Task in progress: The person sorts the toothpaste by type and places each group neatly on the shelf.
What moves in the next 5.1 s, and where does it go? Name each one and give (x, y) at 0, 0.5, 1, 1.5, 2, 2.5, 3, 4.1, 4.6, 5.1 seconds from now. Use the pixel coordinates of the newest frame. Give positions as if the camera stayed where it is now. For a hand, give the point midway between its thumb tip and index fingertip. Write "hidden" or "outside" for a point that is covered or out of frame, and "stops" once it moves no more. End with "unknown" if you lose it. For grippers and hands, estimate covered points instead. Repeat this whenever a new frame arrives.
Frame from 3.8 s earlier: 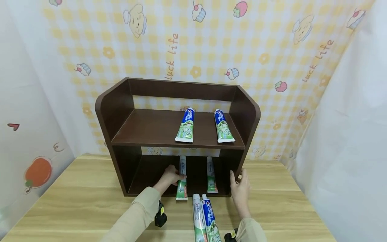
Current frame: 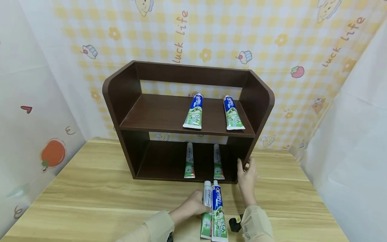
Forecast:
silver and green toothpaste tube: (207, 210) (200, 208) (187, 193) (171, 174) (161, 164) (156, 159) (155, 159) stops
left hand: (208, 210) (200, 207) (185, 191) (167, 173) (158, 162) (152, 157) (152, 159) (173, 167) (183, 175) (192, 182)

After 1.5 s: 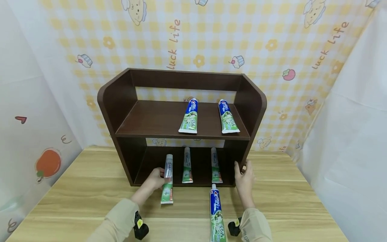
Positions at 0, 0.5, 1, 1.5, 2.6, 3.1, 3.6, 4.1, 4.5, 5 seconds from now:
silver and green toothpaste tube: (168, 179) (158, 169) (153, 165) (152, 164) stops
left hand: (165, 178) (155, 168) (149, 163) (149, 165) (171, 172) (181, 180) (190, 186) (198, 194) (203, 199) (210, 202)

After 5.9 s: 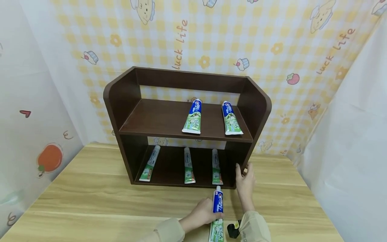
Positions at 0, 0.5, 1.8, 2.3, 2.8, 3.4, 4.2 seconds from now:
blue and green toothpaste tube: (218, 215) (217, 215) (198, 206) (187, 204) (174, 197) (163, 188) (151, 171)
left hand: (219, 216) (219, 219) (198, 212) (185, 206) (173, 196) (161, 185) (149, 166)

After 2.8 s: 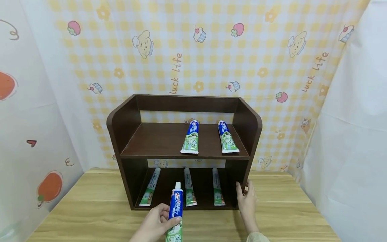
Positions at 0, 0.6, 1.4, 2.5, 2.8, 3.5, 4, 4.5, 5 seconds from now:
blue and green toothpaste tube: (175, 217) (164, 208) (151, 190) (145, 153) (146, 147) (149, 136) stops
left hand: (174, 216) (162, 205) (149, 185) (143, 148) (144, 142) (144, 131) (146, 132) stops

